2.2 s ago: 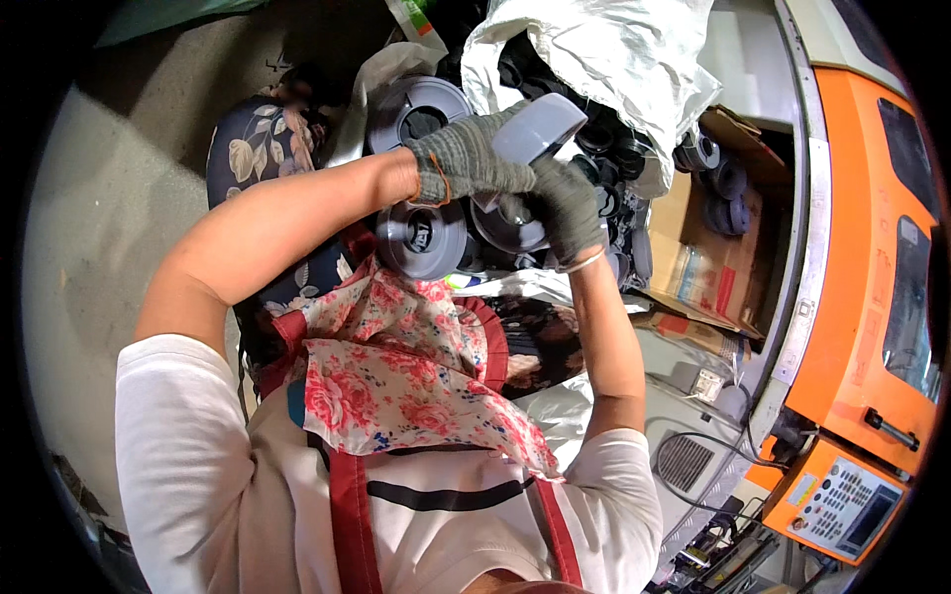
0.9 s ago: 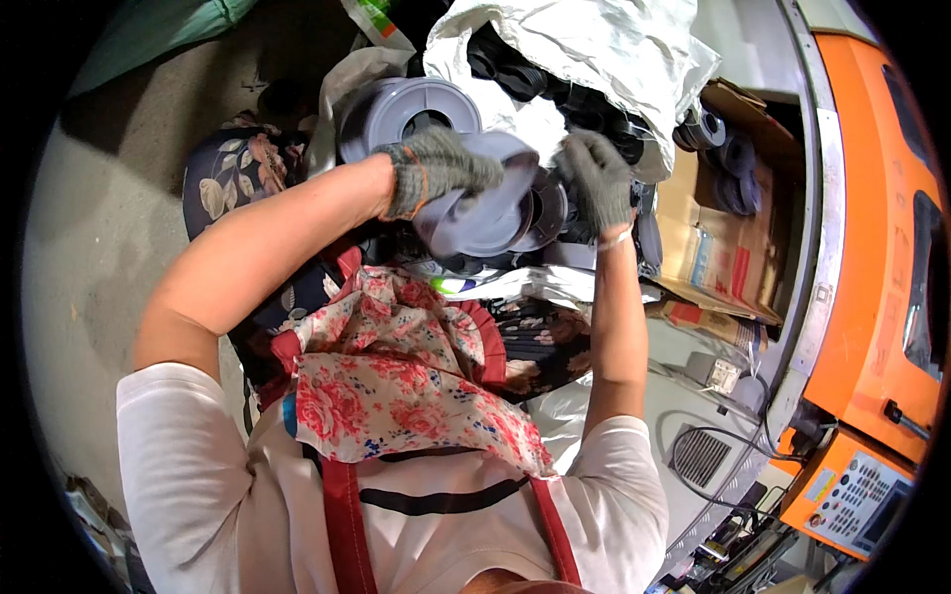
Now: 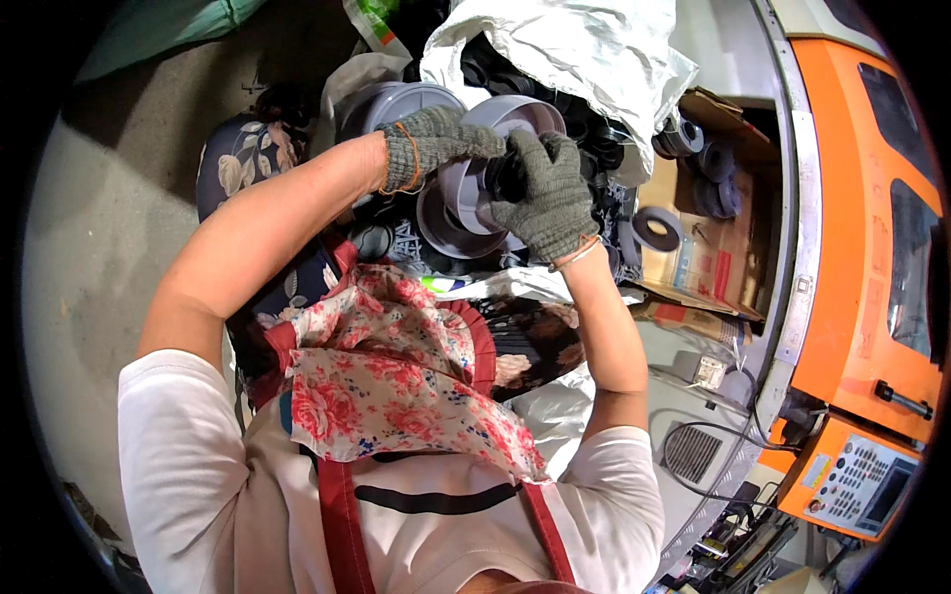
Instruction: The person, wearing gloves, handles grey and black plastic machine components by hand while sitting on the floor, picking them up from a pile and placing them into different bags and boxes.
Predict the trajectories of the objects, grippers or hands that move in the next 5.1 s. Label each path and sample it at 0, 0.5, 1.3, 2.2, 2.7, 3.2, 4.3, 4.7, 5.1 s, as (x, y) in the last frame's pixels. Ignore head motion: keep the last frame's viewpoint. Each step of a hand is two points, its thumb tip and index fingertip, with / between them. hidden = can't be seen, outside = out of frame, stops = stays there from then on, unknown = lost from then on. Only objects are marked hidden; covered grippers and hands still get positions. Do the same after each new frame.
grey plastic lid: (499, 160) (485, 152) (389, 242) (389, 242) (389, 242) (389, 242) hidden hidden hidden
grey plastic lid: (458, 223) (458, 223) (512, 187) (507, 190) (509, 187) (459, 211) (412, 257) stops
grey plastic lid: (520, 201) (520, 201) (520, 201) (520, 201) (520, 201) (520, 201) (497, 162) (512, 177) (519, 184)
black threaded cap: (508, 177) (509, 172) (385, 239) (385, 239) (385, 239) hidden hidden hidden hidden
black threaded cap: hidden hidden (575, 190) (515, 203) (523, 199) hidden (417, 263) stops
black threaded cap: hidden hidden hidden hidden hidden hidden (561, 174) (526, 187) (531, 192)
left hand: (489, 145)/(494, 145) (492, 172)/(495, 141) (503, 156)/(502, 153) (487, 177)/(515, 167) (514, 185)/(522, 175) (441, 266)/(497, 212) (508, 148)/(503, 156) (495, 199)/(517, 164) (486, 200)/(515, 176)
right hand: (496, 201)/(521, 131) (467, 212)/(528, 143) (570, 186)/(574, 171) (504, 226)/(518, 164) (508, 185)/(513, 185) (521, 208)/(555, 188) (542, 190)/(582, 158) (507, 216)/(554, 151) (510, 208)/(543, 169)

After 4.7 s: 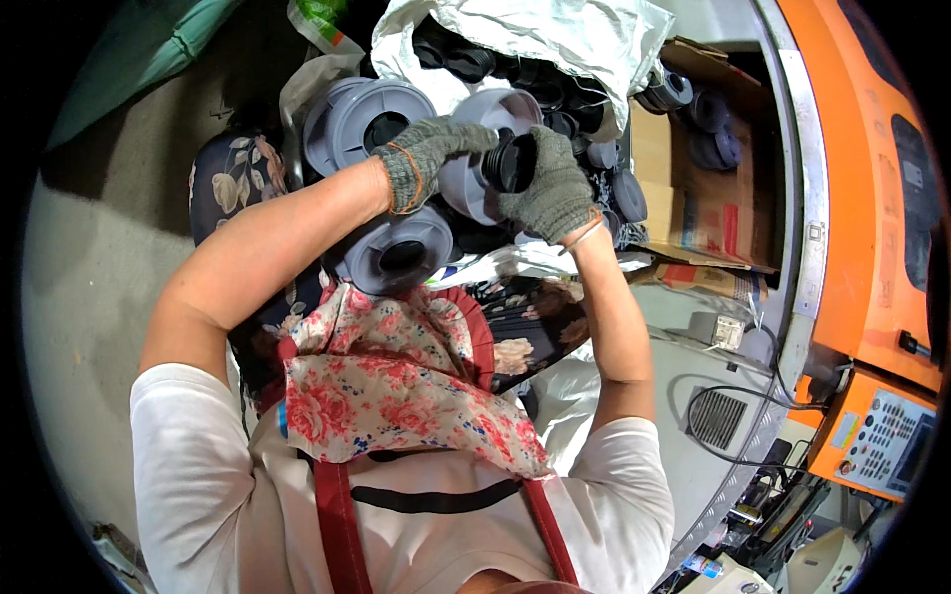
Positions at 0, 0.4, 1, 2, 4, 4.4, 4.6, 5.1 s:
grey plastic lid: (490, 154) (500, 160) (464, 191) (468, 189) hidden hidden hidden hidden
grey plastic lid: (541, 220) (541, 219) (539, 219) (488, 109) (465, 213) stops
grey plastic lid: hidden hidden hidden hidden (543, 160) (506, 154) (496, 132) (513, 152)
black threaded cap: (510, 163) (514, 167) hidden (464, 192) hidden hidden hidden hidden
black threaded cap: hidden hidden hidden (557, 134) (451, 206) stops
black threaded cap: hidden hidden hidden hidden hidden hidden (521, 196) (529, 159)
left hand: (477, 179)/(497, 141) (469, 182)/(496, 153) (458, 240)/(501, 185) (517, 126)/(498, 124) (505, 143)/(504, 130) (503, 113)/(502, 122) (502, 114)/(491, 114) (513, 150)/(522, 148)
right hand: (494, 195)/(533, 122) (494, 187)/(524, 142) (528, 212)/(546, 176) (556, 153)/(577, 139) (554, 215)/(575, 158) (535, 189)/(542, 152) (521, 218)/(524, 175) (508, 189)/(541, 127)

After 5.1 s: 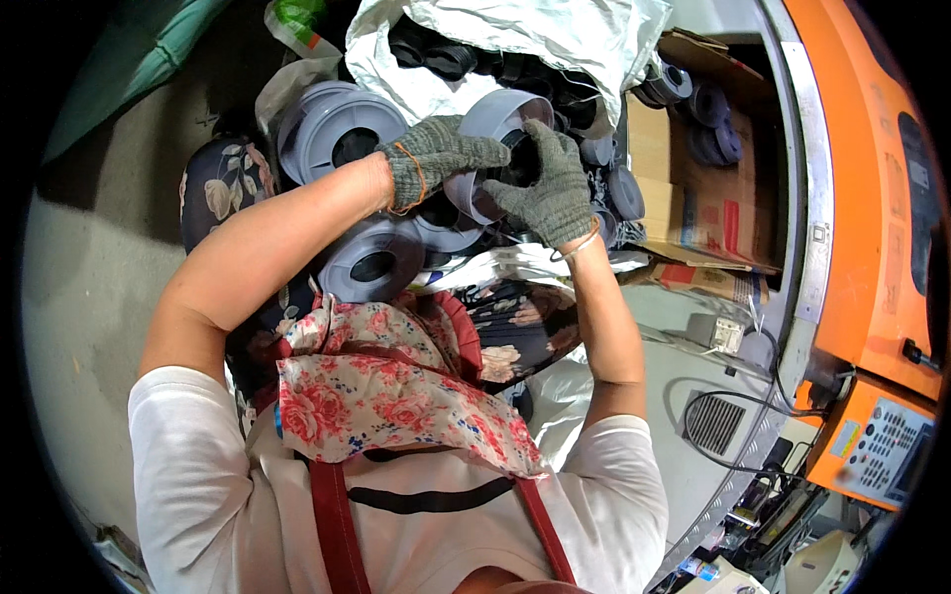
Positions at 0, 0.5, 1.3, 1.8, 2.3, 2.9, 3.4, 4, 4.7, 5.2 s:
grey plastic lid: (501, 153) (503, 177) (464, 124) (459, 115) stops
grey plastic lid: (600, 226) (600, 226) (592, 235) (510, 173) (521, 151) (519, 180) (520, 171) (487, 56) stops
grey plastic lid: (597, 147) (597, 147) (597, 147) (597, 147) (597, 147) (597, 147) (597, 147) (597, 147) (584, 154) (524, 194)
black threaded cap: (517, 160) (512, 189) (478, 141) (457, 114) stops
black threaded cap: hidden hidden hidden hidden (542, 157) (527, 195) (538, 187) (488, 53) stops
black threaded cap: hidden hidden hidden hidden hidden hidden hidden hidden (557, 188) (556, 216)
left hand: (498, 152)/(509, 150) (490, 170)/(507, 168) (480, 182)/(503, 138) (516, 185)/(514, 183) (527, 159)/(520, 147) (487, 201)/(518, 173) (501, 221)/(519, 176) (499, 144)/(528, 78) (509, 212)/(514, 177) (478, 213)/(500, 206)
right hand: (496, 190)/(529, 127) (497, 211)/(519, 150) (580, 207)/(597, 213) (507, 247)/(513, 201) (527, 167)/(552, 151) (521, 213)/(533, 149) (516, 193)/(541, 153) (565, 188)/(605, 181) (569, 187)/(572, 187) (574, 203)/(578, 190)

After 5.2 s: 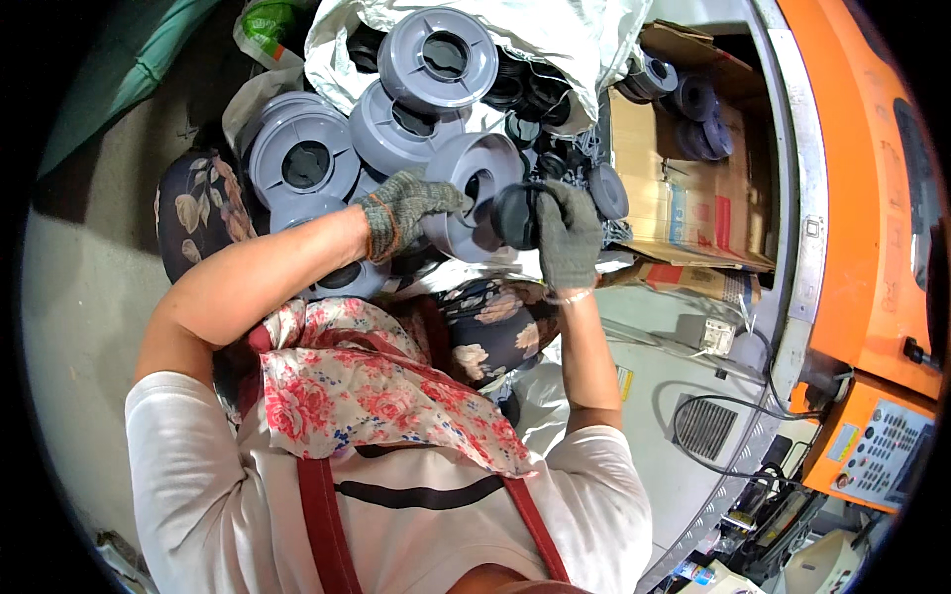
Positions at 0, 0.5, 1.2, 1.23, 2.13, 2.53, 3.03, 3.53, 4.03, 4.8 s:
grey plastic lid: (474, 195) (470, 206) (451, 136) (447, 133) (412, 173) (398, 175) stops
grey plastic lid: hidden hidden hidden hidden (529, 184) (525, 201) (535, 209) (520, 237) (584, 175) (464, 65)
grey plastic lid: (608, 192) (608, 192) (608, 192) (608, 192) (608, 192) (608, 192) (608, 192) (608, 192) (608, 192) (528, 171)
black threaded cap: (516, 215) (489, 209) (444, 119) (441, 118) (409, 164) (397, 183) stops
black threaded cap: hidden hidden hidden hidden (533, 182) (549, 247) (551, 209) (525, 240) (506, 172) (471, 64)
left hand: (440, 216)/(462, 207) (449, 217)/(469, 188) (443, 218)/(467, 156) (439, 219)/(467, 154) (437, 193)/(471, 155) (550, 230)/(545, 199) (534, 229)/(529, 209) (523, 242)/(531, 208) (541, 243)/(588, 175) (529, 191)/(528, 192)
right hand: (537, 201)/(541, 188) (477, 244)/(500, 168) (508, 194)/(518, 170) (517, 189)/(523, 173) (547, 194)/(550, 191) (556, 262)/(552, 240) (536, 234)/(565, 193) (512, 262)/(540, 194) (534, 212)/(538, 181) (539, 233)/(538, 225)

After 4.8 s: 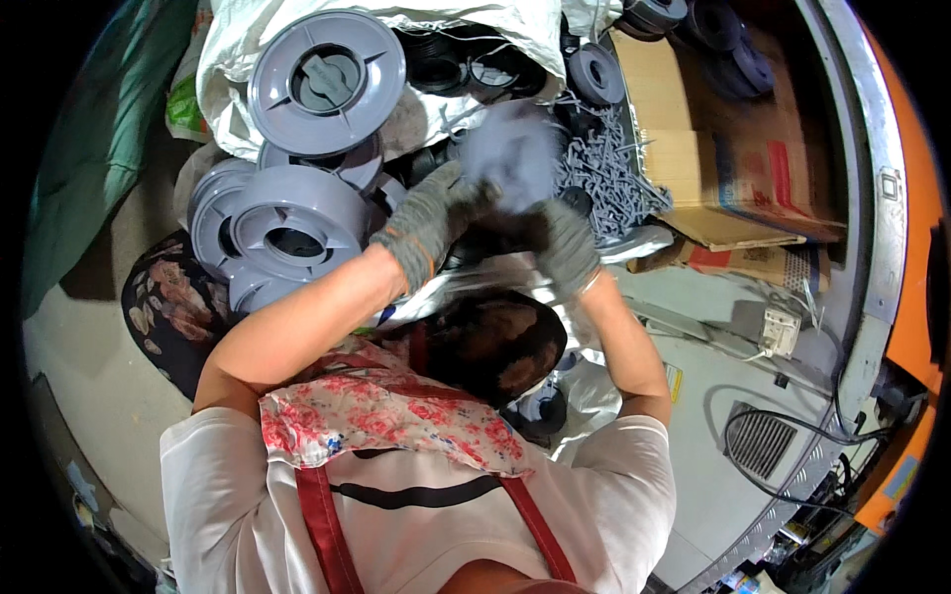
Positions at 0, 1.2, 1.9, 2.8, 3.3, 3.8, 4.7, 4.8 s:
grey plastic lid: (510, 156) (485, 219) (473, 231) (467, 216) (475, 207) stops
grey plastic lid: (596, 74) (596, 74) (596, 74) (596, 74) (598, 78) (568, 120) (454, 211) (446, 239)
black threaded cap: (528, 230) (490, 249) (485, 252) (476, 215) stops
black threaded cap: hidden hidden hidden hidden hidden hidden (482, 209) (473, 236)
left hand: (478, 191)/(484, 190) (452, 245)/(470, 230) (455, 225)/(467, 222) (465, 287)/(475, 212) (442, 294)/(454, 254) (466, 192)/(474, 176) (449, 235)/(451, 193) (444, 250)/(451, 202)
right hand: (530, 229)/(528, 220) (490, 281)/(474, 215) (468, 280)/(481, 212) (572, 147)/(593, 135) (579, 108)/(602, 93) (588, 190)/(583, 169) (466, 251)/(497, 158) (468, 272)/(475, 184)

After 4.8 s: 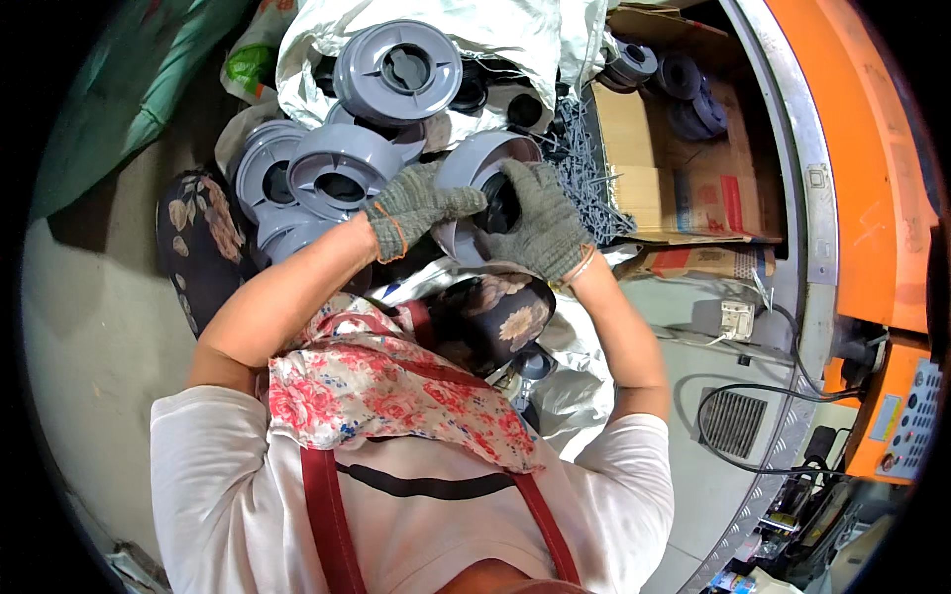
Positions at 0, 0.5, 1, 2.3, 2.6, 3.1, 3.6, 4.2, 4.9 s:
grey plastic lid: (486, 195) (442, 217) (408, 207) hidden hidden hidden hidden hidden hidden
stack of grey plastic lids: hidden hidden hidden (414, 43) (416, 63) (437, 94) (473, 149) hidden hidden
black threaded cap: (498, 203) (483, 225) (461, 212) hidden hidden hidden hidden hidden hidden
left hand: (479, 207)/(481, 179) (461, 214)/(473, 199) (435, 232)/(446, 202) (329, 26)/(350, 18) (364, 33)/(368, 25) (376, 73)/(372, 89) (429, 123)/(430, 125) unknown
right hand: (490, 234)/(505, 164) (476, 251)/(480, 182) (457, 234)/(461, 163) (520, 72)/(499, 78) (483, 59)/(486, 61) (507, 114)/(502, 95) (557, 166)/(563, 146) unknown

